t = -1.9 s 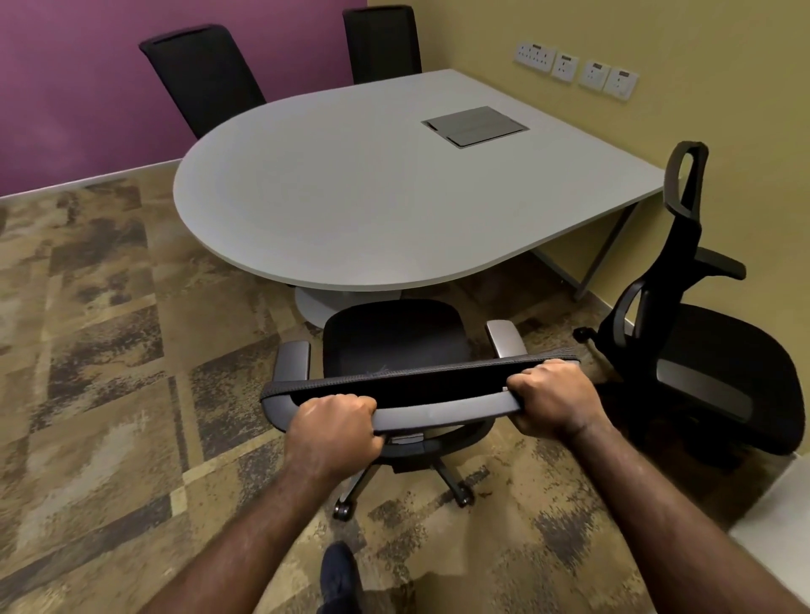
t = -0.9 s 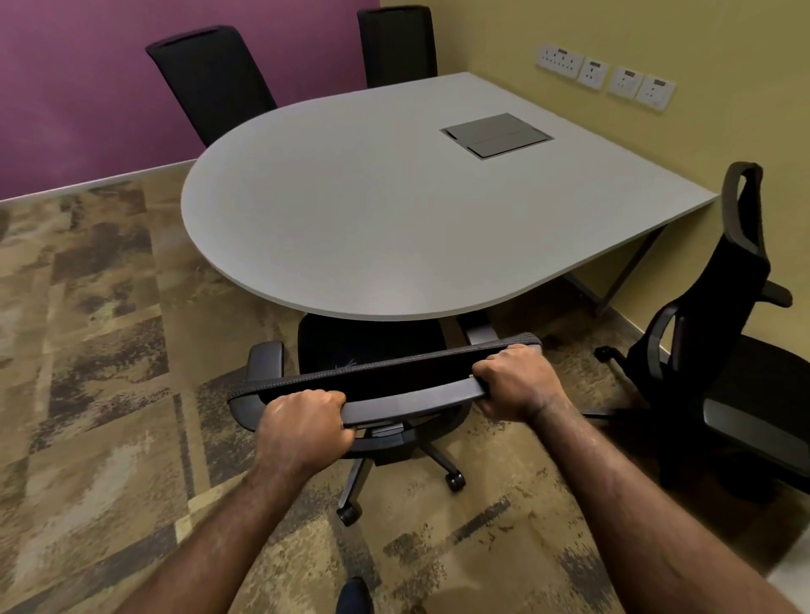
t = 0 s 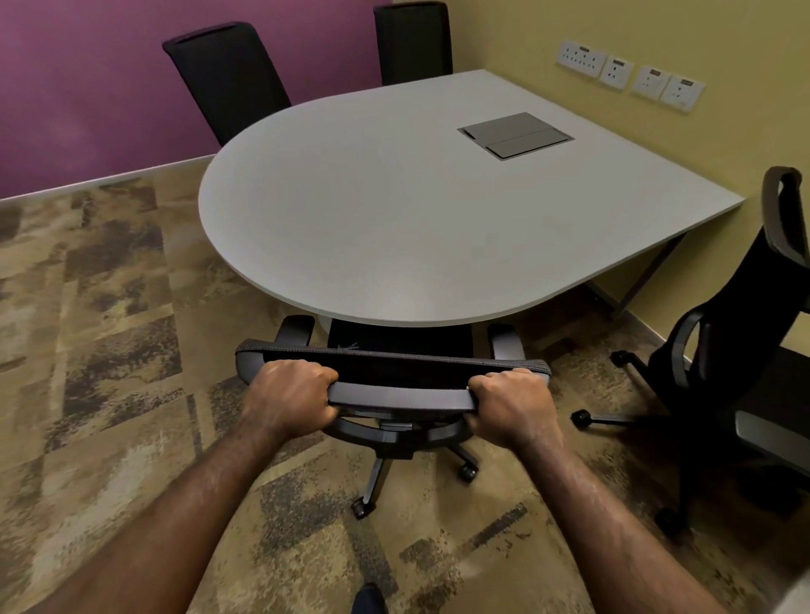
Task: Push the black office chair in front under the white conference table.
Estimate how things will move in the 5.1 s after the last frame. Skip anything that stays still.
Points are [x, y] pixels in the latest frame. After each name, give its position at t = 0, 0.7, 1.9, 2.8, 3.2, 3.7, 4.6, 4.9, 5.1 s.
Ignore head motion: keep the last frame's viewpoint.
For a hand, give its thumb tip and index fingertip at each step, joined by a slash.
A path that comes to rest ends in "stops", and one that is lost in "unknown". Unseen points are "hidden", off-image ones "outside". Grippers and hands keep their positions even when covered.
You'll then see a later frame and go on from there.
black office chair: [397, 395] [435, 378] [490, 352] [521, 344] [533, 334] [542, 318] [537, 331] [533, 350] [524, 363]
left hand: [332, 404]/[323, 399] [404, 377]/[396, 369] [463, 345]/[453, 340] [484, 348]/[478, 346] [494, 336]/[485, 332] [505, 322]/[495, 318] [494, 339]/[486, 335] [491, 377]/[486, 372] [484, 406]/[478, 398]
right hand: [467, 416]/[480, 408] [533, 372]/[539, 368] [582, 340]/[583, 336] [592, 328]/[599, 323] [600, 316]/[606, 311] [606, 304]/[613, 297] [601, 322]/[607, 317] [603, 356]/[614, 346] [598, 374]/[613, 364]

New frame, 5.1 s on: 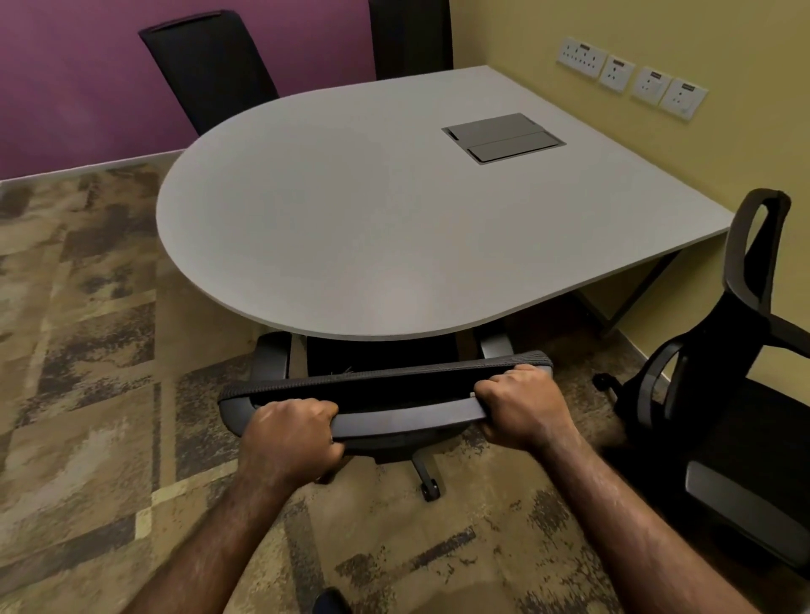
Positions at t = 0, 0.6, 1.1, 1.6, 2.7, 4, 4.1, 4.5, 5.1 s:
black office chair: [389, 403] [370, 395] [364, 395] [369, 398] [355, 408] [341, 403] [342, 402] [329, 397] [331, 384]
left hand: [332, 448]/[323, 439] [294, 403]/[287, 394] [281, 396]/[275, 388] [268, 420]/[263, 409] [202, 460]/[192, 450] [180, 451]/[173, 438] [181, 448]/[173, 435] [168, 426]/[161, 412] [180, 382]/[170, 375]
right hand: [477, 420]/[491, 412] [429, 388]/[442, 382] [416, 385]/[430, 378] [414, 402]/[424, 397] [360, 454]/[371, 449] [337, 463]/[345, 455] [337, 455]/[345, 448] [318, 431]/[328, 426] [312, 392]/[323, 389]

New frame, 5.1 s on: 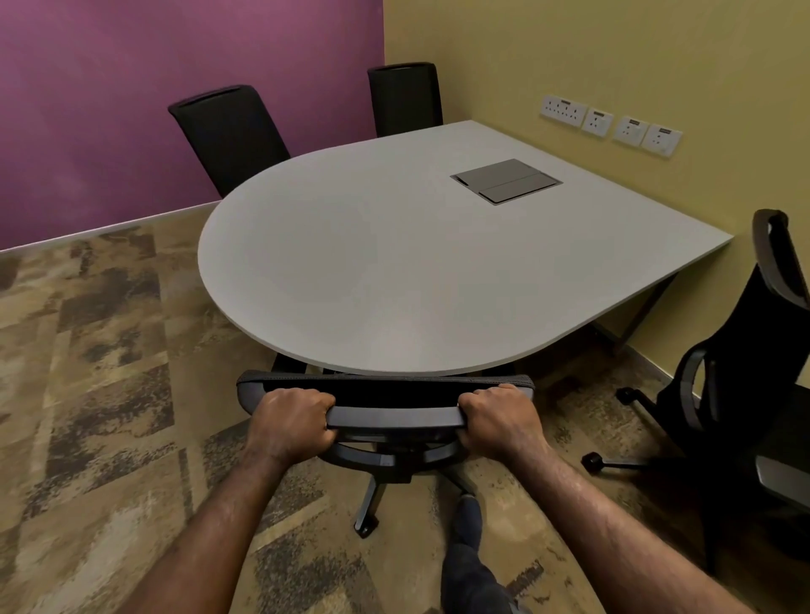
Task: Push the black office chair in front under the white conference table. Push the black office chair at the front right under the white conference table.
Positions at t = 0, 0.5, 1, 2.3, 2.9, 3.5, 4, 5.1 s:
black office chair: [390, 425] [387, 417] [383, 412] [380, 403] [395, 400] [395, 400] [395, 400] hidden
black office chair: [753, 386] [753, 386] [753, 386] [753, 386] [753, 386] [753, 386] [753, 386] [778, 368]
left hand: [330, 430]/[321, 424] [330, 402]/[324, 396] [326, 388]/[322, 379] [346, 372]/[326, 359] [424, 327]/[402, 279] [573, 263]/[557, 224] [662, 257]/[654, 224] [731, 258]/[769, 233]
right hand: [460, 424]/[470, 420] [456, 400]/[467, 392] [448, 384]/[459, 377] [437, 371]/[451, 355] [516, 333]/[556, 291] [669, 276]/[718, 251] [757, 275]/outside [746, 269]/[776, 276]

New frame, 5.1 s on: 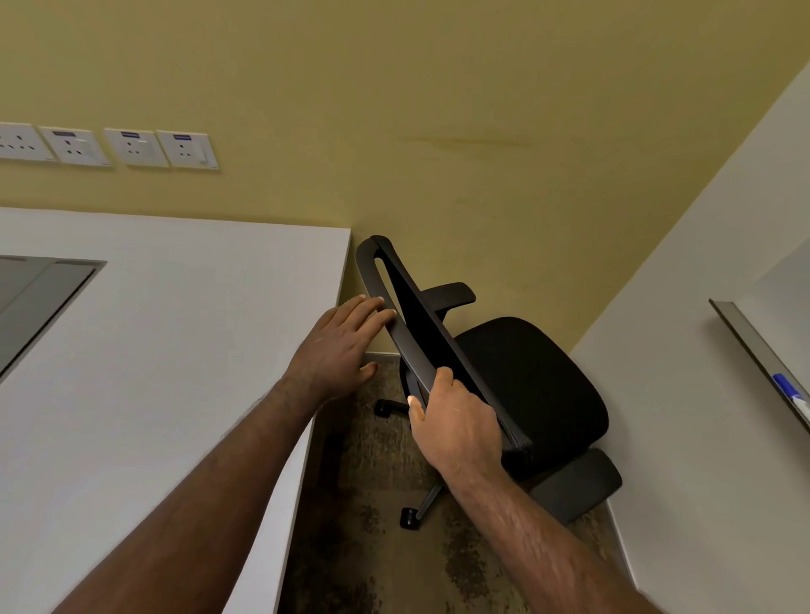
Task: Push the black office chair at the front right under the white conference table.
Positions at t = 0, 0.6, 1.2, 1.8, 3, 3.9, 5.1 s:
black office chair: [481, 386] [479, 399] [486, 436] [461, 467] [438, 476] [404, 428] [376, 382]
left hand: [380, 365]/[392, 309] [416, 382]/[424, 378] [464, 488]/[469, 475] [493, 583]/[481, 577] outside [462, 487]/[453, 504] [440, 366]/[439, 375]
right hand: [409, 395]/[441, 375] [468, 443]/[491, 441] [558, 541]/[577, 530] [602, 598]/[623, 589] [619, 528]/[624, 515] [529, 378]/[536, 369] [452, 279]/[452, 272]

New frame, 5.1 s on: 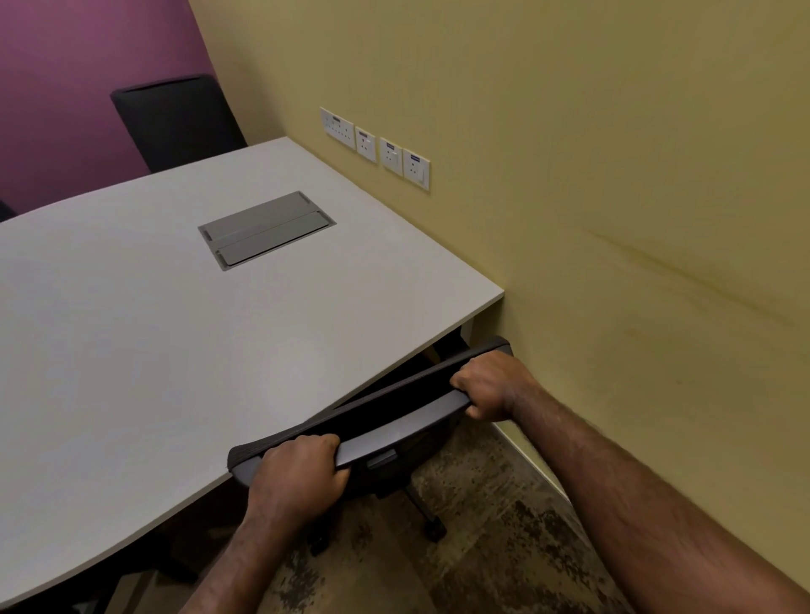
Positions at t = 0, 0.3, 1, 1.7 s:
black office chair: [382, 433] [389, 415] [396, 373] [401, 366]
left hand: [345, 463]/[332, 469] [359, 444]/[346, 449] [382, 407]/[372, 407] [386, 399]/[375, 399]
right hand: [470, 403]/[472, 395] [476, 381]/[475, 377] [483, 348]/[478, 345] [484, 339]/[478, 334]

